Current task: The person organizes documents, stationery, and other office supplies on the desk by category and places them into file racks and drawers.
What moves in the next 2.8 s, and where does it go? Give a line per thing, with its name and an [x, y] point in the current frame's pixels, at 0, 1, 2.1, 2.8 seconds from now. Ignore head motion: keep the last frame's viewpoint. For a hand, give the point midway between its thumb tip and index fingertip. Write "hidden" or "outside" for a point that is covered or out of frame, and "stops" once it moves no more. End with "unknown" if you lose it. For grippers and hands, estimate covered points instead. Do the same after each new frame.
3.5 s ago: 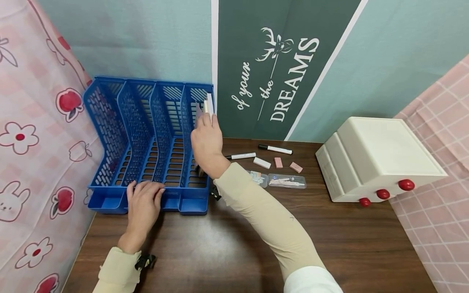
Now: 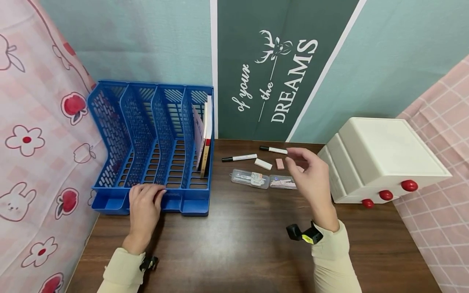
right hand: [294, 154] [375, 173] [426, 188] [420, 184]

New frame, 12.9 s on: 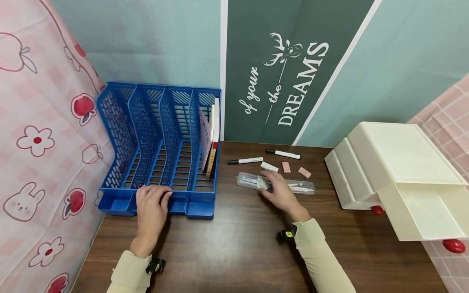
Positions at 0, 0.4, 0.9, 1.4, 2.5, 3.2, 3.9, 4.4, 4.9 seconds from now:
clear compass case with label: [256, 182] [256, 182] [256, 182] [254, 183] [262, 183] [273, 180] [300, 179] [328, 175] [351, 178]
right hand: [265, 181] [257, 181] [256, 182] [256, 183] [264, 184] [277, 183] [307, 179] [334, 177] [359, 182]

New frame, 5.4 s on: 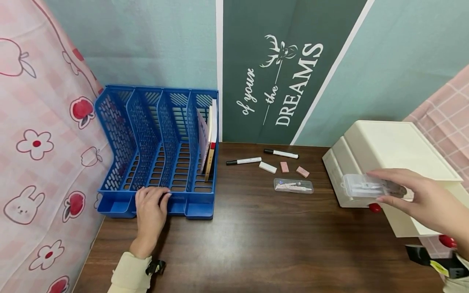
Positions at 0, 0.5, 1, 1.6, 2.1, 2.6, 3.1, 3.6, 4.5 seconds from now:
clear compass case with label: [374, 186] [404, 191] [427, 200] [436, 210] [431, 212] [429, 218] [430, 221] [432, 225] [432, 225]
right hand: [381, 191] [410, 193] [434, 207] [449, 213] [431, 219] [426, 221] unknown

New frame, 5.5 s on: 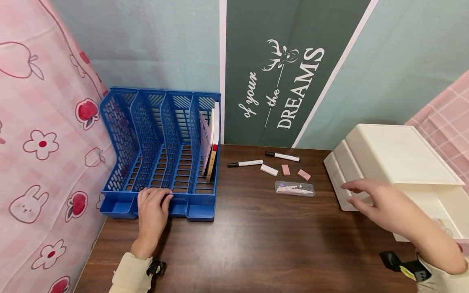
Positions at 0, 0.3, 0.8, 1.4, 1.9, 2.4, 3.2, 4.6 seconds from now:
clear case with pink compass: [295, 189] [295, 189] [295, 189] [293, 188] [294, 188] [293, 188] [294, 187] [313, 191]
right hand: [353, 195] [337, 195] [310, 192] [294, 189] [295, 189] [295, 189] [295, 187] [317, 191]

